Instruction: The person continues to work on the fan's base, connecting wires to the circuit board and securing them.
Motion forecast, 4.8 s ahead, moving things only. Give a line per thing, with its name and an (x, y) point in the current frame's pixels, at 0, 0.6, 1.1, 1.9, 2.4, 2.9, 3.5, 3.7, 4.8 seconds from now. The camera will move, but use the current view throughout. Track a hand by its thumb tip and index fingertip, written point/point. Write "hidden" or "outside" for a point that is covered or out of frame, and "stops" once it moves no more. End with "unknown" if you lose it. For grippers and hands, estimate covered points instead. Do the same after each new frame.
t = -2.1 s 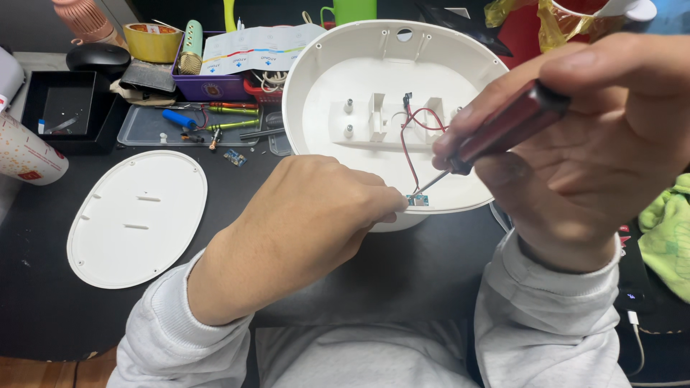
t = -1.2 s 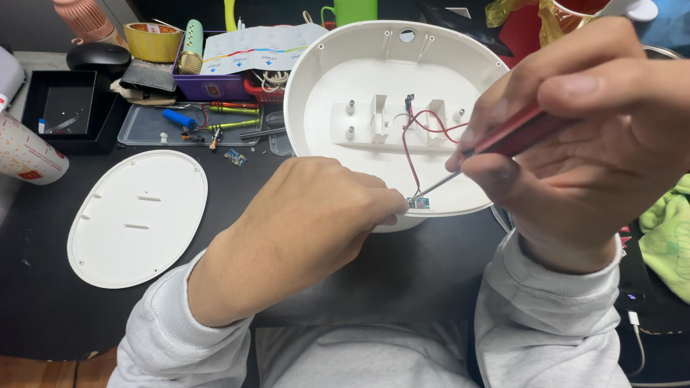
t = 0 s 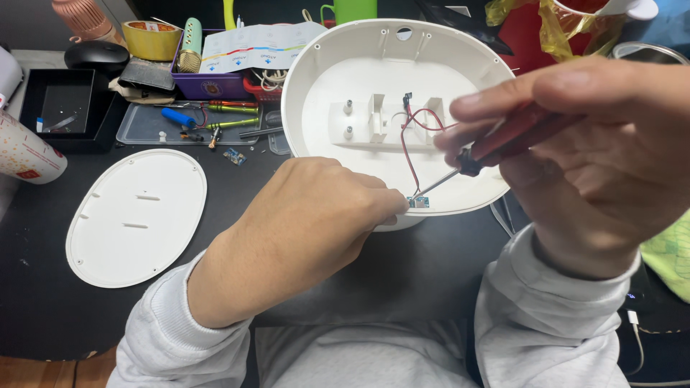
red-handled screwdriver: (507, 136) (504, 136) (508, 140) (500, 123) (498, 124) (500, 135) (502, 135) (499, 124) (496, 127)
right hand: (509, 146)/(562, 81) (457, 158)/(561, 79) (494, 152)/(573, 83) (486, 143)/(564, 60) (502, 142)/(548, 61) (454, 163)/(558, 79) (479, 156)/(560, 68) (463, 152)/(551, 59) (443, 164)/(561, 70)

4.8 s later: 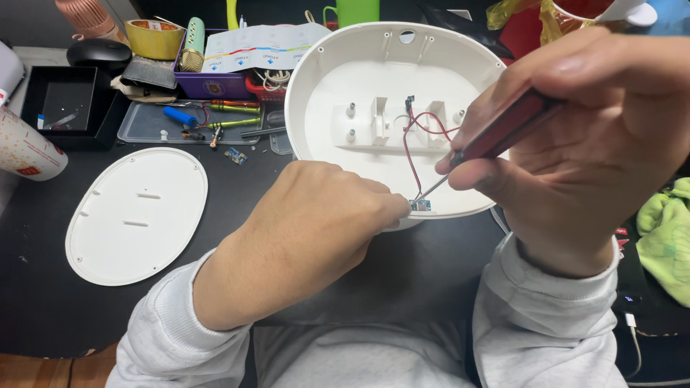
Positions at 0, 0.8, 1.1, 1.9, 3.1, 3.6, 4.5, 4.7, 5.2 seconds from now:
red-handled screwdriver: (500, 129) (500, 104) (502, 114) (502, 112) (493, 124) (501, 135) (498, 135) (501, 138) (504, 140)
right hand: (448, 164)/(566, 73) (468, 130)/(557, 46) (469, 149)/(566, 57) (463, 144)/(579, 49) (468, 161)/(572, 75) (473, 159)/(575, 95) (478, 152)/(562, 100) (475, 160)/(568, 102) (499, 160)/(563, 101)

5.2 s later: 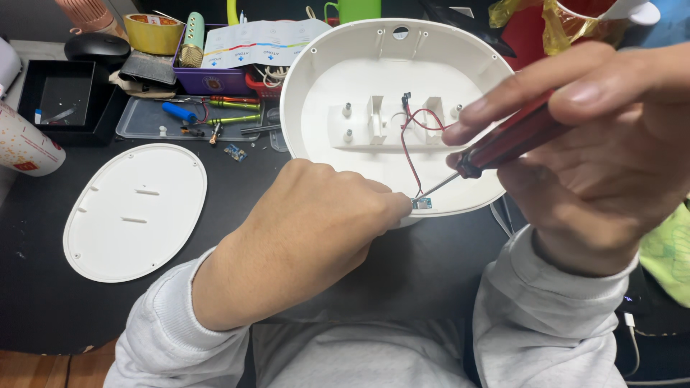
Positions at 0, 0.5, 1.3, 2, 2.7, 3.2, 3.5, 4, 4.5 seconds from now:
red-handled screwdriver: (509, 138) (510, 131) (511, 127) (518, 122) (516, 129) (511, 129) (513, 133) (516, 128) (517, 124)
right hand: (504, 158)/(570, 99) (473, 155)/(573, 83) (496, 145)/(580, 68) (471, 145)/(582, 64) (481, 154)/(593, 78) (498, 146)/(590, 66) (495, 150)/(588, 84) (465, 153)/(592, 80) (465, 139)/(602, 66)

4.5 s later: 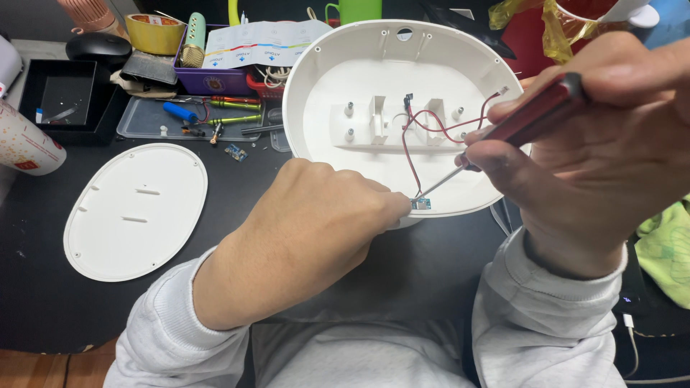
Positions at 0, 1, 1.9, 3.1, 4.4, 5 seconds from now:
red-handled screwdriver: (517, 125) (499, 161) (482, 174) (480, 178) stops
white oval fan base: (400, 119) (384, 99) (379, 108) stops
small blue circuit board with red wires: (420, 204) (388, 163) (390, 187) (390, 187) hidden hidden
left hand: (341, 213)/(356, 224) (342, 172)/(348, 177) (263, 110)/(260, 115) (264, 124)/(262, 130) (395, 188)/(407, 184) (384, 189)/(404, 195)
right hand: (465, 140)/(601, 68) (454, 176)/(450, 167) (467, 180)/(454, 182) (462, 190)/(453, 189) (470, 190)/(451, 189) (467, 186)/(452, 190)

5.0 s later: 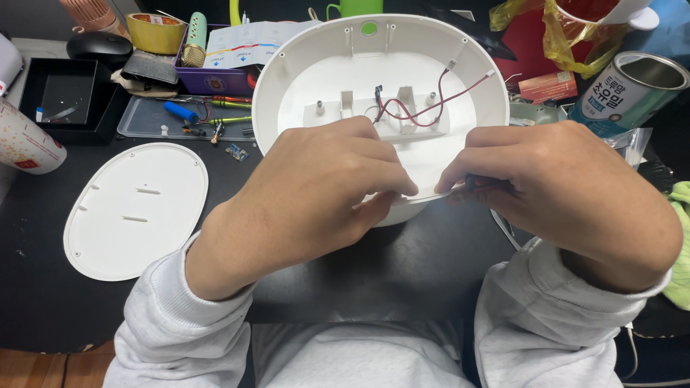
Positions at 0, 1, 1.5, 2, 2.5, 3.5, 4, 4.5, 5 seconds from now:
left hand: (387, 190)/(406, 197) (367, 160)/(365, 193) (368, 165)/(364, 194) (373, 173)/(369, 198) (374, 177)/(373, 197) (402, 176)/(371, 187) (383, 181)/(352, 198) (389, 211)/(370, 198) (387, 175)/(386, 174)

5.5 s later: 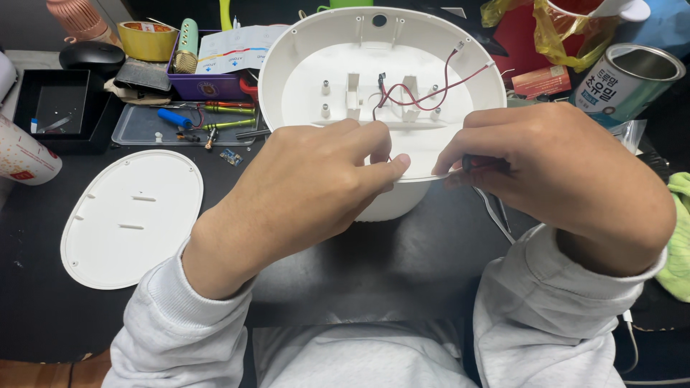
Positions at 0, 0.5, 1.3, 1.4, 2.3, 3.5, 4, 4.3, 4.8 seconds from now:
red-handled screwdriver: (480, 164) (499, 144) (544, 158) (539, 155) (516, 139) (509, 151) (498, 151) (494, 148) (495, 155)
white oval fan base: (382, 100) (382, 104) (386, 113) stops
small blue circuit board with red wires: hidden (392, 176) (393, 191) stops
left hand: (370, 167)/(390, 164) (386, 187)/(398, 172) (379, 206)/(393, 190) stops
right hand: (461, 172)/(450, 174) (452, 177)/(446, 143) (538, 200)/(617, 96) (515, 187)/(542, 112) (506, 149)/(565, 100) (471, 189)/(536, 109) (474, 161)/(542, 103) (490, 150)/(554, 96) (498, 161)/(555, 108)

